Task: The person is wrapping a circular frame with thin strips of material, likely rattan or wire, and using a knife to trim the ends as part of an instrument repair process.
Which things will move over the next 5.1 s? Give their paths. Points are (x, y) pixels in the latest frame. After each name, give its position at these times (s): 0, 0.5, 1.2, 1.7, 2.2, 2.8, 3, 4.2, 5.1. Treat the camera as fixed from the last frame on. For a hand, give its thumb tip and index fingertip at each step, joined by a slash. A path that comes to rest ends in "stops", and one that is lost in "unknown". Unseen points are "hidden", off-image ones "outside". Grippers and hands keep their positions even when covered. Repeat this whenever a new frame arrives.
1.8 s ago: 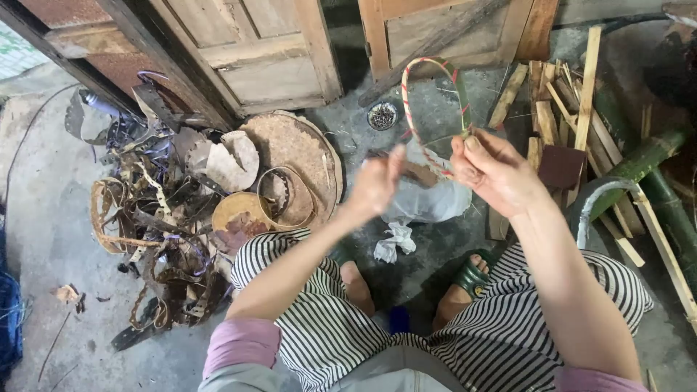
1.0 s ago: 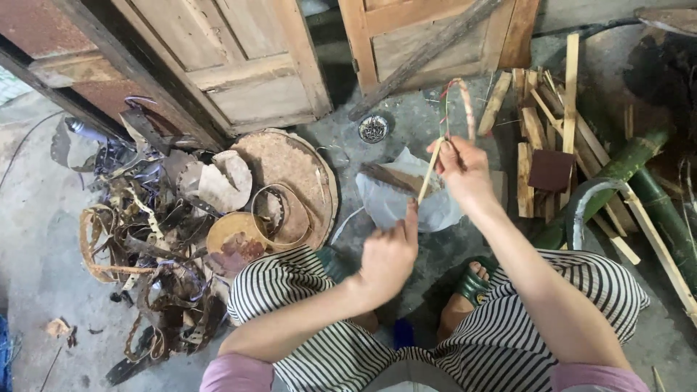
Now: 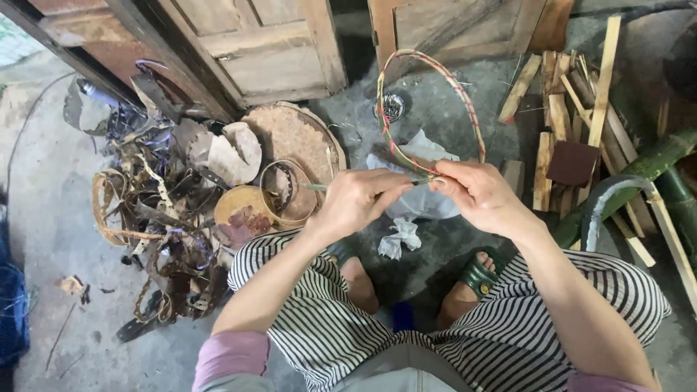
bamboo hoop with red binding: (430, 115) (439, 104) (434, 90) (466, 96) (473, 110) (368, 155) (384, 143) (384, 138) (361, 118)
thin bamboo strip: (365, 185) (403, 170) (410, 203) (393, 160) (421, 161) (410, 87) (340, 115) (457, 128) (456, 175)
left hand: (405, 184)/(413, 185) (414, 184)/(415, 164) (413, 199)/(427, 213) (383, 164)/(387, 157) (401, 180)/(406, 164) (428, 174)/(424, 159) (407, 162)/(412, 157) (397, 178)/(402, 171) (384, 169)/(390, 152)
right hand: (436, 181)/(433, 189) (441, 163)/(441, 180) (433, 174)/(440, 186) (444, 169)/(450, 178) (450, 155)/(449, 162) (425, 171)/(415, 182) (421, 173)/(420, 167) (501, 126)/(522, 105) (441, 176)/(437, 168)

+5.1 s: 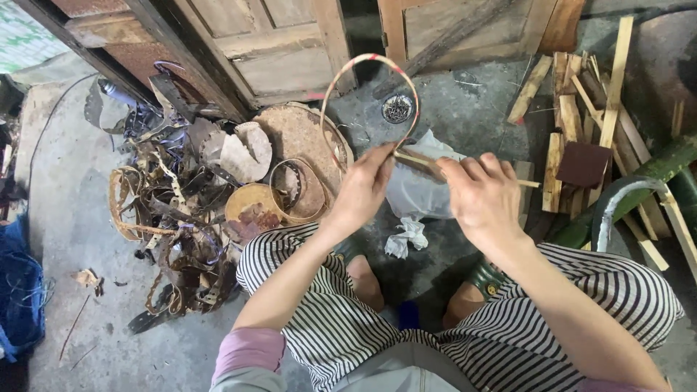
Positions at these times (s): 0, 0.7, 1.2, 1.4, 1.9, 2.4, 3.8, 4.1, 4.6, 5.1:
bamboo hoop with red binding: (369, 114) (379, 81) (358, 98) (369, 148) (355, 126) (403, 123) (403, 159) (395, 142) (391, 153) (404, 142)
curved sickle knife with wooden handle: (604, 209) (604, 209) (604, 209) (604, 209) (604, 209) (590, 231) (424, 227) (419, 225) (417, 222) (426, 215)
thin bamboo strip: (463, 171) (416, 191) (408, 186) (414, 200) (413, 137) (411, 61) (480, 127) (484, 124) (497, 167) (451, 239)
left hand: (391, 164)/(398, 148) (386, 164)/(398, 148) (364, 168)/(380, 157) (371, 193)/(380, 192) (334, 168)/(335, 181) (366, 149)/(382, 149) (398, 198)/(405, 197) (396, 198)/(399, 195) (391, 195)/(389, 200) (406, 185)/(405, 197)
right hand: (448, 172)/(444, 164) (428, 203)/(426, 215) (429, 203)/(425, 210) (439, 205)/(439, 212) outside (573, 260)/(602, 254) (412, 228)/(438, 161) (411, 223)/(441, 160) (408, 221)/(419, 171) (415, 211)/(425, 184)

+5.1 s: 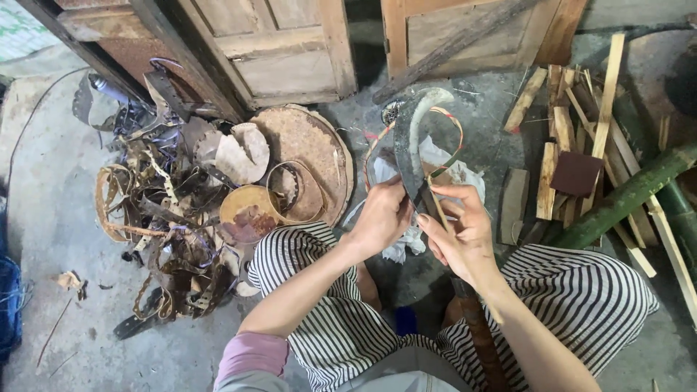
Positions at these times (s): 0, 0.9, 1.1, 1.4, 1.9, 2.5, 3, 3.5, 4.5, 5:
bamboo hoop with red binding: (414, 150) (418, 138) (424, 142) (424, 144) (420, 146) (416, 150) (402, 147) (406, 152) (396, 150) (400, 160)
curved sickle knife with wooden handle: (433, 223) (432, 223) (435, 221) (434, 223) (430, 231) (431, 226) (428, 227) (423, 232) (418, 233) (416, 233)
thin bamboo strip: (460, 248) (436, 253) (428, 248) (419, 251) (449, 257) (443, 257) (475, 237) (436, 253) (482, 217) (460, 190)
left hand: (415, 194)/(414, 206) (414, 182)/(411, 200) (420, 184)/(420, 202) (421, 188)/(415, 210) (408, 182)/(403, 204) (412, 190)/(416, 205) (395, 185)/(394, 204) (388, 190)/(383, 207) (385, 185)/(381, 202) (382, 192)/(376, 209)
right hand: (424, 219)/(434, 193) (420, 223)/(423, 190) (425, 219)/(425, 192) (426, 218)/(423, 198) (419, 226)/(424, 188) (415, 218)/(423, 182) (407, 228)/(427, 167) (408, 230)/(410, 184) (403, 235)/(416, 178) (403, 233)/(407, 183)

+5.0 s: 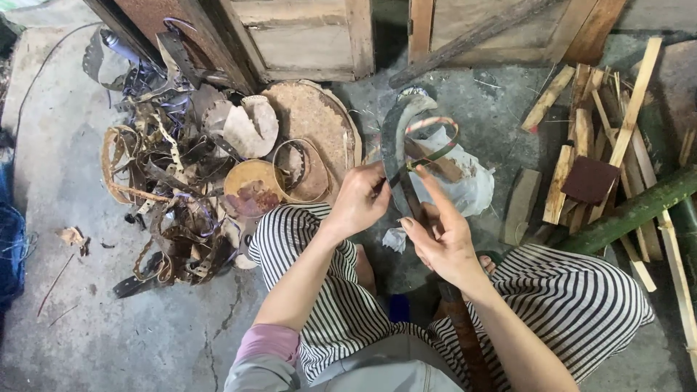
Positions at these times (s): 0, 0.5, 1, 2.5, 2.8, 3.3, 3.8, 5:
bamboo hoop with red binding: (414, 147) (421, 147) (413, 144) (428, 171) (426, 168) (427, 167) (429, 166) (447, 139)
curved sickle knife with wooden handle: (421, 223) (437, 220) (425, 221) hidden (617, 230) (576, 261) (607, 281) (663, 343)
thin bamboo strip: (468, 185) (385, 235) (445, 250) (512, 183) stops
left hand: (391, 178)/(383, 196) (412, 195)/(407, 209) (404, 185)/(403, 200) (362, 164)/(364, 182) (361, 160)/(360, 185) (362, 157)/(363, 185) (370, 155)/(370, 183) (353, 110)/(380, 125)
right hand: (408, 222)/(418, 172) (417, 213)/(419, 186) (412, 216)/(415, 186) unknown

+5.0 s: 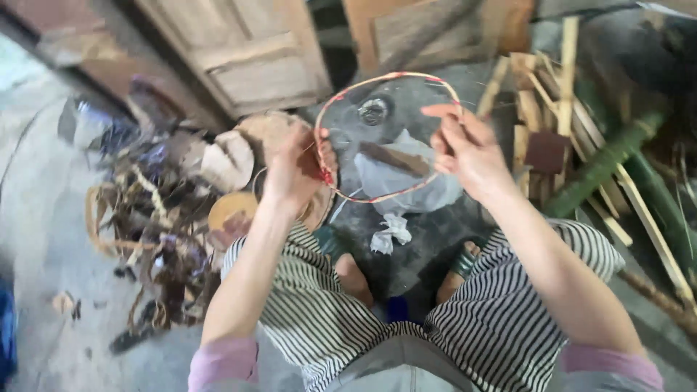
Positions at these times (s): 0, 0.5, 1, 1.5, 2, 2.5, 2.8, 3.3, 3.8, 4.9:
bamboo hoop with red binding: (389, 136) (378, 147) (373, 149) (376, 155) (361, 157) (391, 149) (379, 145) (347, 137) (378, 109) (396, 119)
flat brown wooden block: (394, 159) (394, 159) (394, 159) (394, 159) (394, 159) (394, 159) (394, 159) (394, 159) (394, 159) (471, 99)
left hand: (299, 125)/(328, 135) (302, 115)/(305, 148) (297, 112)/(298, 143) (317, 117)/(314, 147) (307, 109)/(302, 138) (317, 123)/(345, 138) (317, 123)/(322, 137) (307, 131)/(303, 131) (315, 83)/(335, 98) (348, 119)/(359, 119)
right hand: (446, 118)/(427, 112) (454, 116)/(411, 132) (448, 126)/(411, 142) (440, 105)/(402, 128) (421, 123)/(405, 154) (451, 105)/(441, 128) (447, 104)/(427, 126) (552, 119)/(535, 108) (547, 159)/(537, 155) (450, 127)/(464, 119)

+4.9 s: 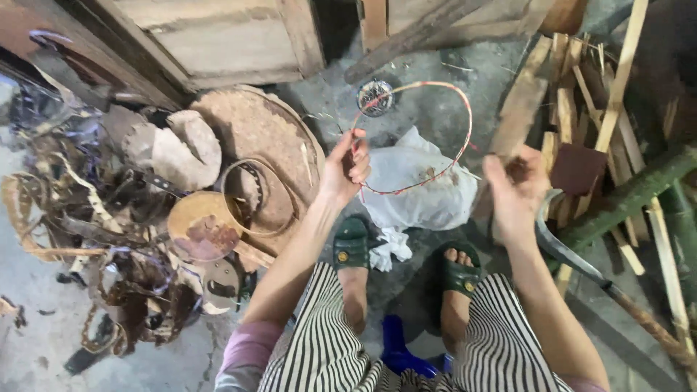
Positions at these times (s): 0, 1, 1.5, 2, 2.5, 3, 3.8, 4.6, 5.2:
bamboo hoop with red binding: (412, 137) (391, 163) (393, 142) (408, 128) (431, 133) (441, 175) (423, 181) (421, 205) (424, 187)
flat brown wooden block: (516, 125) (416, 162) (408, 179) (417, 189) (404, 165) (429, 143) (408, 147) (414, 157) (419, 145)
left hand: (348, 131)/(363, 132) (387, 151)/(391, 161) (375, 150)/(380, 165) (400, 191)/(408, 180) (401, 192)/(405, 189) (405, 189)/(414, 182) (406, 198)/(405, 192) (404, 204)/(404, 205) (413, 191)/(408, 192)
right hand: (481, 157)/(502, 148) (411, 195)/(427, 156) (404, 211)/(421, 174) (407, 208)/(420, 172) (440, 194)/(427, 175) (426, 192)/(435, 173) (417, 190)/(423, 174) (404, 200)/(413, 193) (434, 188)/(440, 175)

